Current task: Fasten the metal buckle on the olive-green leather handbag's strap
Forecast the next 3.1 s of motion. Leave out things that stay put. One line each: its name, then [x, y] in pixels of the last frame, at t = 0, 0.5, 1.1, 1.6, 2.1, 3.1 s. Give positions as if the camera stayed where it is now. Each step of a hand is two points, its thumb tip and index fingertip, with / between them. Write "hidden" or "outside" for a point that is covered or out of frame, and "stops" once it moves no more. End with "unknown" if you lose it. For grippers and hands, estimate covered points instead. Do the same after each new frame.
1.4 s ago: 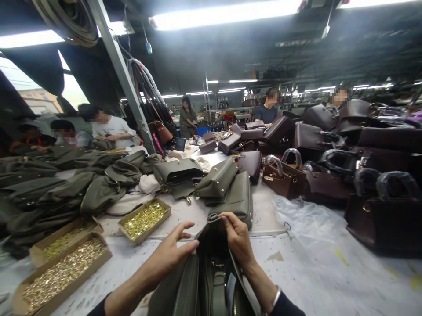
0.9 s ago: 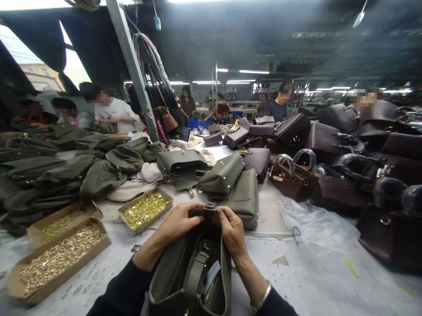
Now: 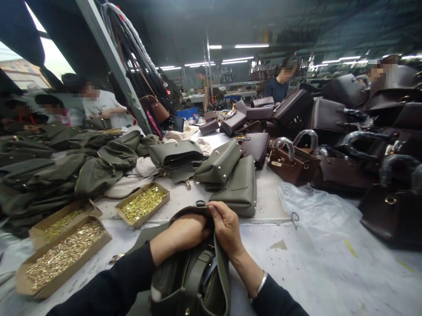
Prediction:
olive-green leather handbag with strap: [191, 270] [191, 266] [189, 257] [194, 222] [196, 226] [188, 290]
left hand: [208, 231]/[207, 228] [198, 245]/[203, 238] [191, 244]/[190, 246] unknown
right hand: [211, 208]/[204, 206] [215, 205]/[208, 206] [212, 216]/[202, 221] [201, 222]/[197, 224] [202, 221]/[197, 221] [206, 216]/[203, 216]

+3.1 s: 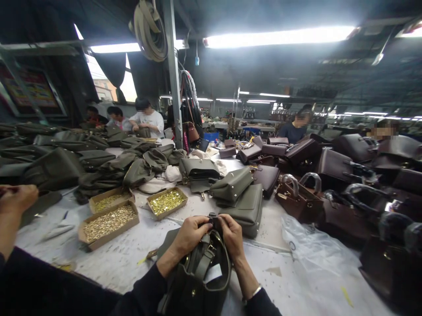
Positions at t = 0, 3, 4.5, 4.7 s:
olive-green leather handbag with strap: [198, 270] hidden [203, 248] [203, 249]
right hand: [220, 219]/[216, 220] [195, 190]/[195, 189] [216, 230]/[214, 229] [216, 230]/[214, 229]

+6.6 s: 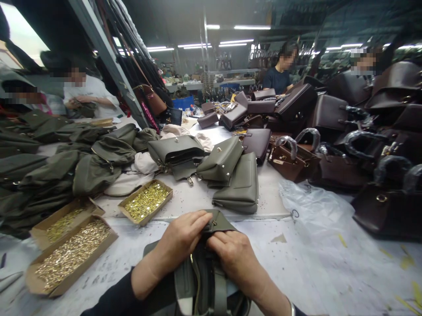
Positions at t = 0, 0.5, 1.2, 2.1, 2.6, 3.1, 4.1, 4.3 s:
left hand: [195, 229]/[211, 217] [204, 229]/[215, 220] [205, 217]/[210, 214] [206, 220]/[212, 218] stops
right hand: [210, 244]/[212, 250] [214, 241]/[212, 246] [215, 229]/[208, 231] [214, 229]/[205, 231] [215, 229]/[208, 231] [212, 227]/[207, 230] stops

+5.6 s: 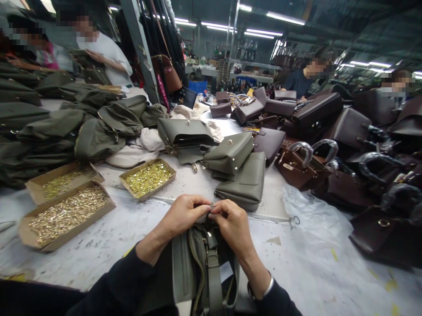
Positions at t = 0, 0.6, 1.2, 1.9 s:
right hand: [215, 214]/[214, 217] [215, 209]/[214, 210] [211, 205]/[215, 204] [212, 205]/[216, 205]

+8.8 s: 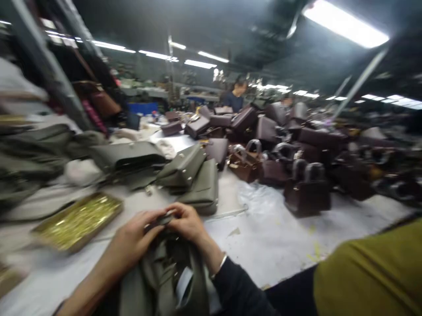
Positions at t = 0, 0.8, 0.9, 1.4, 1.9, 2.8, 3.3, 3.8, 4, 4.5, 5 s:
olive-green leather handbag with strap: [162, 272] [160, 296] [162, 295] [157, 296] [158, 293] [164, 291] [162, 296] [162, 292] [163, 293] [160, 296] [164, 292]
left hand: [163, 228]/[165, 219] [169, 219]/[166, 220] [170, 219]/[167, 220] [170, 226]/[167, 219] [167, 226]/[167, 218] [164, 226]/[162, 217] [167, 227]/[167, 218] [166, 229]/[167, 219] [162, 231]/[166, 219] [156, 250]/[162, 237] [165, 263]/[174, 255]
right hand: [162, 221]/[163, 216] [166, 228]/[166, 221] [168, 227]/[167, 221] [168, 225]/[169, 221] [171, 223]/[174, 218] [168, 227]/[166, 226] [171, 231]/[171, 233] [173, 228]/[171, 235] [173, 228]/[172, 225] [171, 243]/[162, 241] [180, 256]/[167, 253]

